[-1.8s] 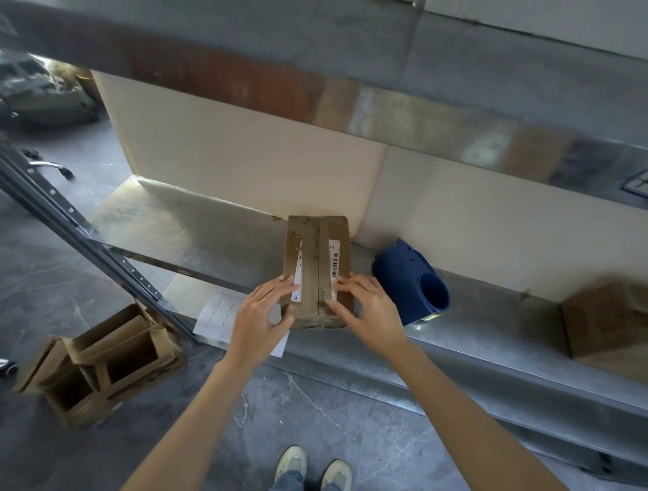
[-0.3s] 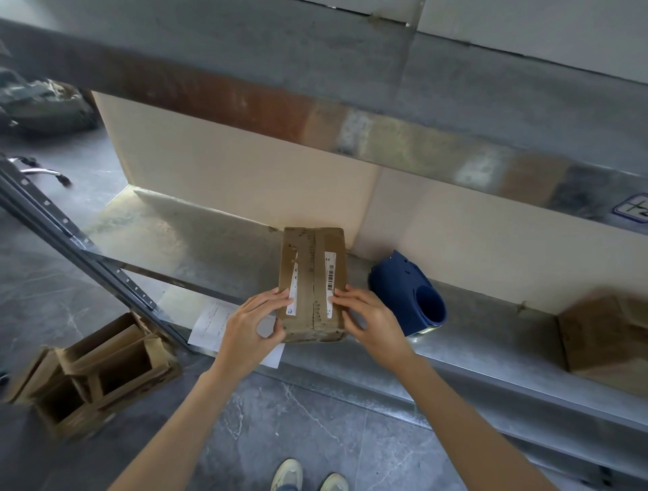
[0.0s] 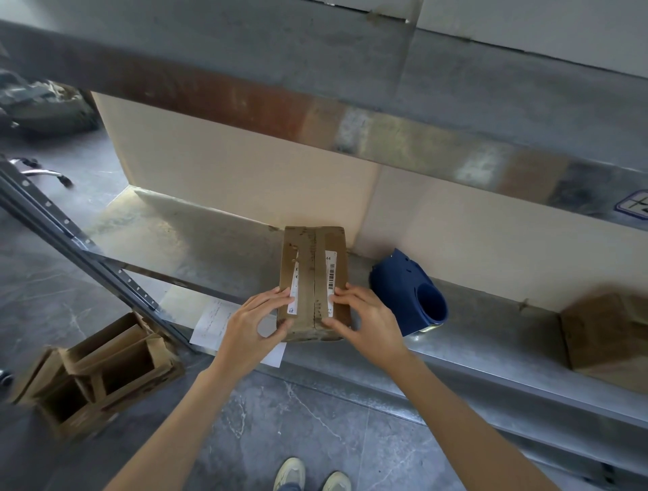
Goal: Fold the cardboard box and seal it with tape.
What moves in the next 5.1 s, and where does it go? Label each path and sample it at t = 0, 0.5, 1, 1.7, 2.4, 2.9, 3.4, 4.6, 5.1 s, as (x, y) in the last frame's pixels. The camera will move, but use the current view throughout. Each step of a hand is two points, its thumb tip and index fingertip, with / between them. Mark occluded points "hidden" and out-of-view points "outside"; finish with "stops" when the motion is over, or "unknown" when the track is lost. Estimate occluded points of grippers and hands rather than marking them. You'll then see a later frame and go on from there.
small cardboard box with white barcode label: (314, 282) (313, 282) (313, 283) (314, 284) (297, 279) (292, 288) (298, 281) (302, 281) (313, 295)
left hand: (293, 322)/(292, 297) (304, 334)/(292, 298) (304, 324)/(294, 298) (296, 323)/(290, 294) (281, 312)/(251, 282) (261, 294)/(246, 268) (281, 274)/(265, 245) (277, 295)/(268, 276) (286, 284)/(276, 270)
right hand: (326, 319)/(333, 296) (318, 336)/(333, 301) (312, 321)/(333, 297) (331, 325)/(332, 298) (288, 331)/(292, 297) (315, 289)/(327, 262) (312, 283)/(321, 258) (318, 285)/(325, 263) (346, 304)/(348, 281)

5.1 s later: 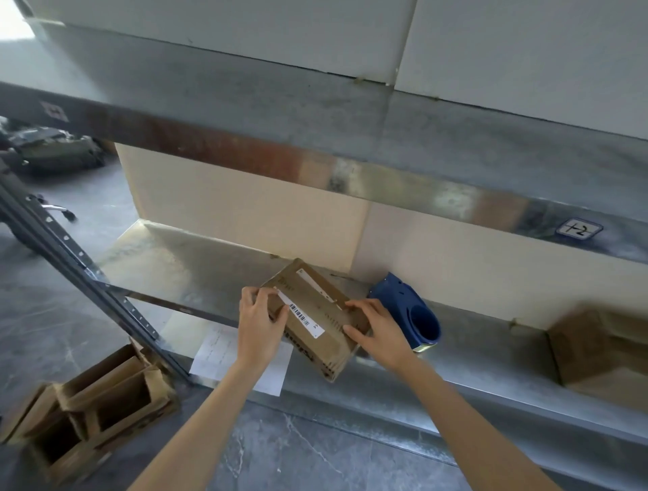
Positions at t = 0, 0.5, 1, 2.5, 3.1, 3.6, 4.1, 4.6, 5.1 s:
small cardboard box with white barcode label: (313, 317) (318, 318) (324, 322) (320, 357) (330, 391) stops
blue tape dispenser: (406, 312) (406, 312) (396, 313) (368, 333) (348, 383) (354, 391) (360, 393) (430, 388) (438, 375)
left hand: (287, 307)/(278, 295) (312, 331)/(296, 308) (317, 333)/(300, 308) (307, 321)/(306, 298) (297, 355)/(311, 349) (308, 348)/(325, 345) (305, 359)/(316, 357) (265, 365)/(265, 364) (297, 369)/(295, 369)
right hand: (344, 325)/(345, 303) (338, 331)/(341, 306) (395, 314)/(402, 292) (363, 338)/(350, 308) (342, 397)/(317, 363) (353, 417)/(327, 379) (355, 412)/(331, 373) (420, 401)/(398, 362) (429, 384)/(410, 349)

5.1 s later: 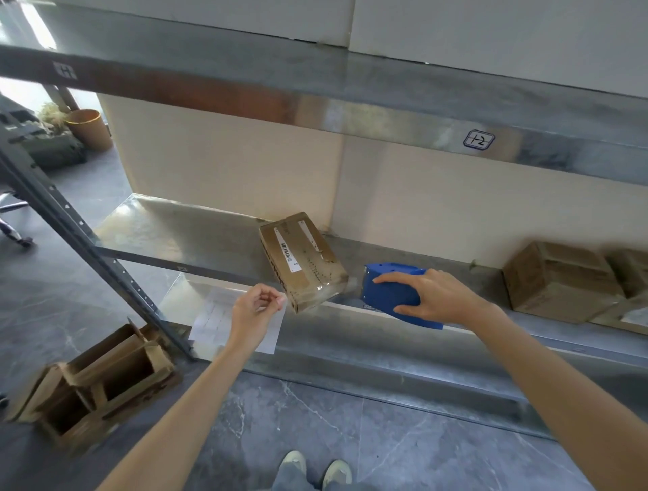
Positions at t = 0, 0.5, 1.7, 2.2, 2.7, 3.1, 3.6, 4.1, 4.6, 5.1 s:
small cardboard box with white barcode label: (303, 262) (303, 262) (300, 236) (303, 231) (300, 232) (297, 234) (288, 233) (286, 226) (284, 220) (282, 216)
blue tape dispenser: (401, 295) (403, 291) (398, 286) (401, 285) (402, 283) (403, 281) (385, 286) (377, 283) (366, 274) (367, 274)
left hand: (283, 300)/(281, 299) (288, 300)/(286, 299) (294, 289)/(296, 284) (305, 303)/(297, 276) (300, 293)/(297, 279) (325, 302)/(301, 272) (289, 303)/(280, 273) (285, 304)/(278, 271) stops
right hand: (393, 302)/(377, 275) (396, 298)/(378, 272) (391, 293)/(375, 267) (393, 294)/(378, 268) (393, 292)/(377, 265) (393, 290)/(378, 262) (382, 299)/(363, 271) (374, 295)/(355, 269) (359, 291)/(342, 267) (365, 303)/(347, 275)

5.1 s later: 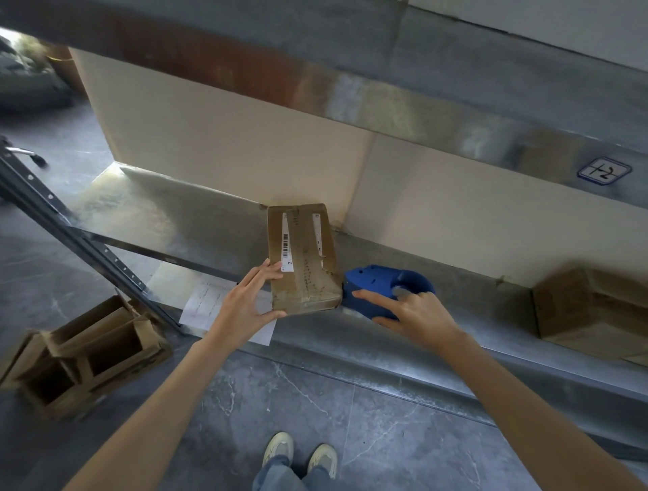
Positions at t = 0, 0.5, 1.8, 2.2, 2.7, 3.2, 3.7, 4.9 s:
blue tape dispenser: (387, 293) (383, 260) stops
left hand: (287, 314)/(282, 275) (289, 312)/(282, 275) (292, 306)/(282, 267) (293, 304)/(283, 267) (287, 292)/(282, 269) (274, 291)/(284, 268) (261, 296)/(283, 269) (292, 298)/(284, 270)
right hand: (380, 325)/(364, 292) (378, 273)/(374, 237) (323, 308)/(321, 262) (322, 303)/(322, 265) (309, 292)/(318, 261) (326, 288)/(324, 266) (344, 296)/(324, 268) (319, 299)/(321, 266)

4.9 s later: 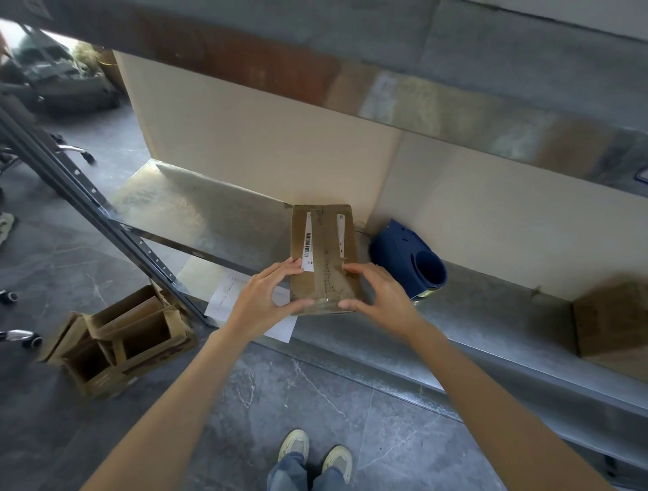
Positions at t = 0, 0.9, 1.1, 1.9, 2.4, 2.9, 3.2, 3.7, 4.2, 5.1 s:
left hand: (311, 297)/(305, 268) (325, 301)/(307, 267) (321, 292)/(307, 264) (293, 304)/(305, 267) (289, 298)/(304, 268) (305, 291)/(304, 267) (314, 293)/(304, 268) (323, 302)/(307, 266) (327, 302)/(307, 264) (308, 308)/(305, 264)
right hand: (339, 300)/(342, 266) (328, 299)/(340, 266) (330, 288)/(341, 262) (362, 309)/(343, 268) (361, 290)/(344, 271) (345, 287)/(343, 265) (336, 296)/(341, 267) (329, 301)/(338, 272) (329, 305)/(338, 273) (350, 307)/(340, 271)

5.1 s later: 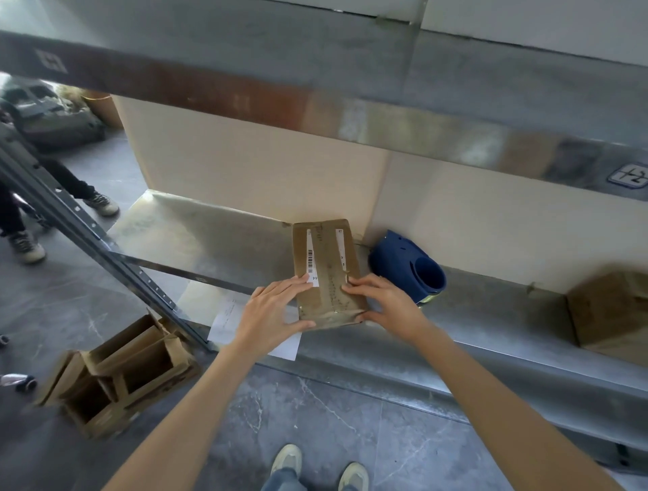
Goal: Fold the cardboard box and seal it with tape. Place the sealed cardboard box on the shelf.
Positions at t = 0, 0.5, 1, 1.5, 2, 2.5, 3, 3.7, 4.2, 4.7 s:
small cardboard box with white barcode label: (328, 273) (316, 274) (317, 269) (297, 265) (303, 264) (301, 266) (301, 264) (296, 261) (297, 237) (390, 239)
left hand: (317, 323)/(309, 280) (300, 324)/(300, 280) (290, 279)/(289, 236) (270, 286)/(256, 258) (293, 263)/(278, 232) (290, 265)/(275, 233) (288, 266)/(275, 232) (272, 287)/(256, 242) (269, 260)/(250, 212) (342, 258)/(331, 200)
right hand: (357, 319)/(344, 285) (361, 303)/(343, 282) (349, 303)/(344, 279) (353, 276)/(343, 260) (318, 263)/(332, 242) (318, 267)/(336, 242) (317, 265)/(337, 240) (312, 270)/(344, 246) (316, 269)/(345, 234) (410, 279)/(440, 249)

